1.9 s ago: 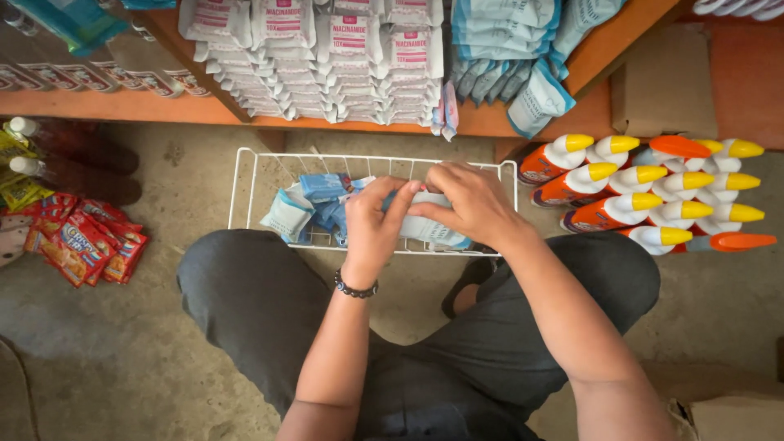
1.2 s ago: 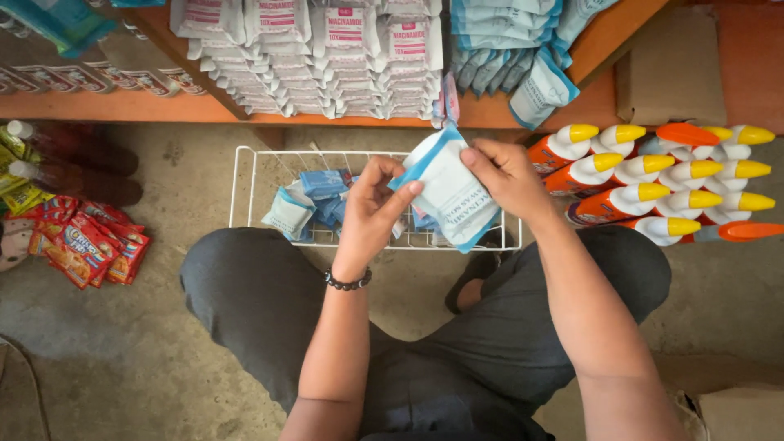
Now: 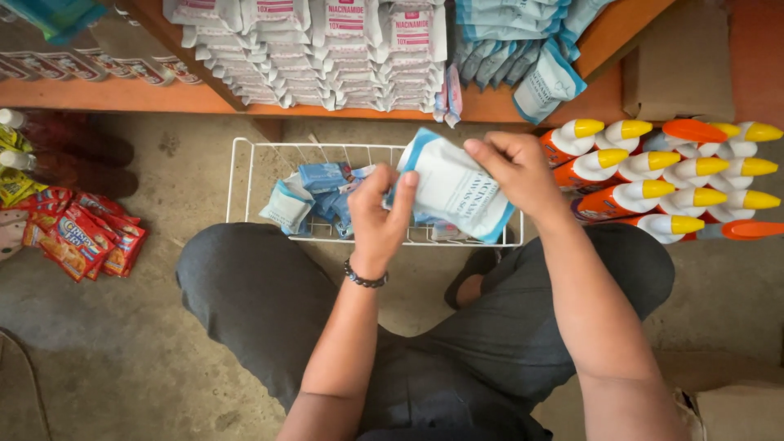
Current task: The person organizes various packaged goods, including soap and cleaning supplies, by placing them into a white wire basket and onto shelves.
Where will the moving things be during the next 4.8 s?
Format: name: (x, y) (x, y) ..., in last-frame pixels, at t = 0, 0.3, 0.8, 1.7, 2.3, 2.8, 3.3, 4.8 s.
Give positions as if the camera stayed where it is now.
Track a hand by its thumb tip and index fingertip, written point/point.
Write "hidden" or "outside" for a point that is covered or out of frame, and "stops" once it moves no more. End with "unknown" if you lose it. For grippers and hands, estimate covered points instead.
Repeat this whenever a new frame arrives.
blue and white soap pouch: (454, 186) (451, 202) (449, 127) (428, 185) (437, 187) (587, 32) outside outside
left hand: (412, 173)/(398, 194) (444, 200)/(423, 177) (411, 167)/(404, 147) (390, 170)/(412, 174) (399, 166)/(420, 176) (561, 149)/(543, 85) (618, 85)/outside (624, 67)/outside
right hand: (470, 146)/(482, 172) (471, 160)/(484, 173) (457, 163)/(452, 151) (455, 161)/(438, 174) (449, 146)/(445, 146) (628, 18)/(628, 30) outside outside

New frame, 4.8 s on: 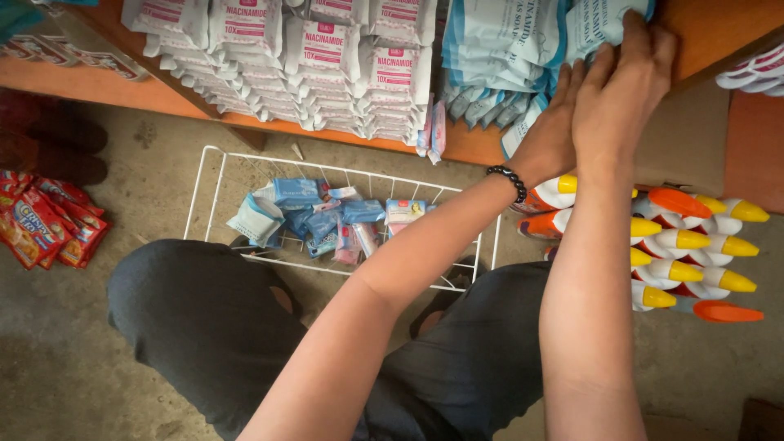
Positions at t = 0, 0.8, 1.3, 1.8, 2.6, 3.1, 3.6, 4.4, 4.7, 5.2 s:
blue and white soap pouch: (605, 22) (607, 22) (606, 18) (621, 47) stops
blue and white soap pouch: (255, 219) (255, 219) (255, 219) (255, 219) (283, 207) (319, 204) (388, 186) (396, 233) (377, 200) (397, 214)
left hand: (603, 131)/(593, 61) (556, 181)/(537, 122) (458, 225)/(442, 189) (399, 213)/(380, 191) (283, 218)/(307, 209) (332, 206)/(334, 201) (381, 164)/(392, 156) (401, 178)/(392, 192) (357, 152)/(374, 182) (383, 171)/(387, 178)
right hand: (613, 60)/(627, 17) (600, 59)/(616, 25) (598, 72)/(599, 45) (428, 178)/(432, 171) (374, 238)/(377, 234) (371, 204)/(378, 194) (415, 182)/(409, 154) (461, 153)/(448, 169) (445, 168)/(427, 158) (459, 163)/(437, 165)

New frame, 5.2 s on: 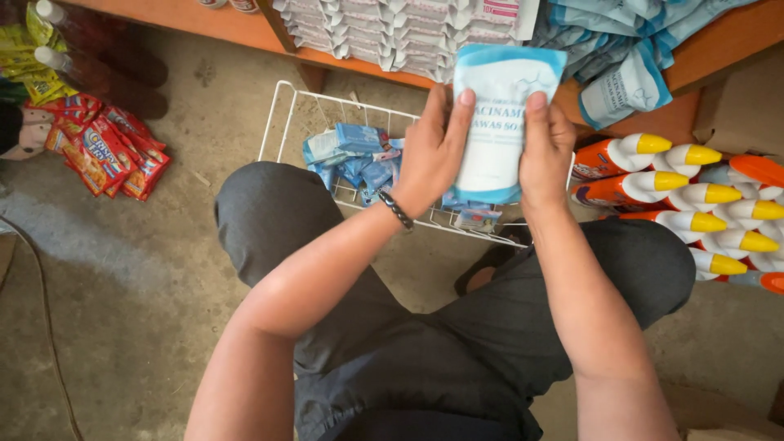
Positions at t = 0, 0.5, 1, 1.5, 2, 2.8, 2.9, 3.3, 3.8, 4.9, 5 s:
blue and white soap pouch: (500, 125) (500, 119) (495, 122) (497, 125) (540, 78) (565, 27) (572, 11) outside outside stops
left hand: (468, 96)/(463, 111) (466, 109)/(462, 140) (490, 126)/(479, 118) (489, 129)/(476, 130) (492, 120)/(472, 106) outside outside outside outside unknown
right hand: (540, 98)/(513, 102) (530, 97)/(498, 95) (517, 107)/(495, 105) (507, 115)/(496, 108) (557, 82)/(582, 53) (591, 58)/(603, 2) (621, 21)/outside outside outside (661, 3)/outside (641, 11)/(633, 12)

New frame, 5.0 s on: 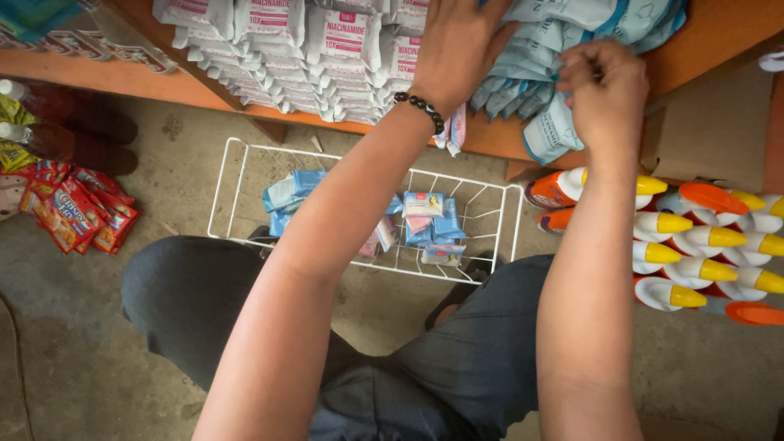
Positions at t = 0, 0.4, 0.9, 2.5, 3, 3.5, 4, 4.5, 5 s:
blue and white soap pouch: (282, 194) (282, 194) (282, 194) (282, 194) (282, 194) (282, 194) (282, 194) (282, 218) (304, 222)
left hand: (512, 26)/outside (502, 27)/outside (495, 28)/outside (427, 240)/(418, 242) (428, 241)/(419, 244) (390, 223)/(383, 219) (305, 220)/(293, 221) (302, 220)/(295, 226) (363, 231)/(363, 218)
right hand: (575, 57)/(568, 57) (553, 69)/(560, 56) (557, 73)/(562, 58) unknown

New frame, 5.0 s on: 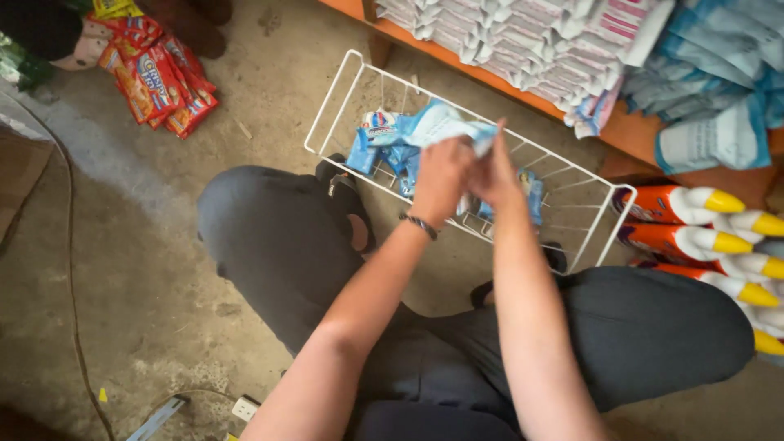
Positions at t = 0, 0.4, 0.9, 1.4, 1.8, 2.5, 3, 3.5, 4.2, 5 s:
blue and white soap pouch: (448, 127) (602, 98) (732, 59) (689, 81) (684, 93) (663, 127) (710, 97) (651, 61) (659, 52) (654, 59)
left hand: (464, 162)/(469, 148) (566, 152)/(559, 138) (648, 4)/outside outside/(613, 3) (647, 15)/(623, 31) (631, 24)/(601, 65) (649, 58)/(607, 90) (553, 1)/(565, 35) outside/(561, 38) (550, 1)/(556, 46)
right hand: (503, 123)/(451, 134) (595, 125)/(585, 85) (673, 81)/(697, 8) (694, 66)/(657, 21) (750, 36)/(689, 6) (709, 37)/(650, 81) (760, 21)/(683, 47) (638, 88)/(658, 28) (585, 92)/(645, 50) (628, 93)/(623, 65)

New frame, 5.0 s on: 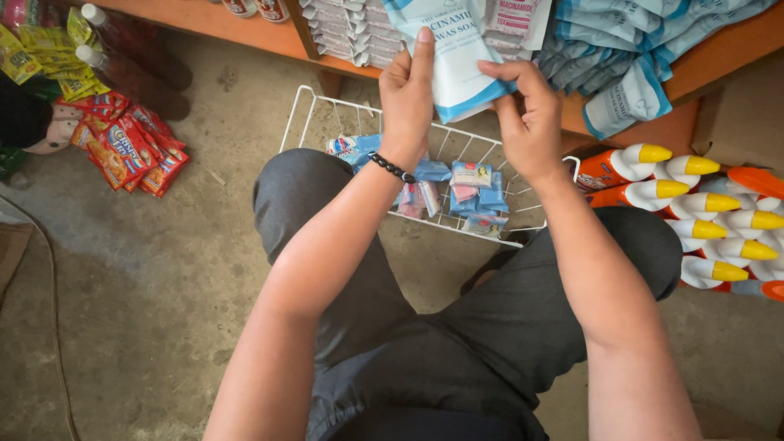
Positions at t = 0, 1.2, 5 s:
blue and white soap pouch: (448, 51) (564, 85) hidden
left hand: (423, 37)/(440, 68) (512, 120)/(506, 87) unknown
right hand: (498, 91)/(484, 70) (599, 81)/(619, 60) outside

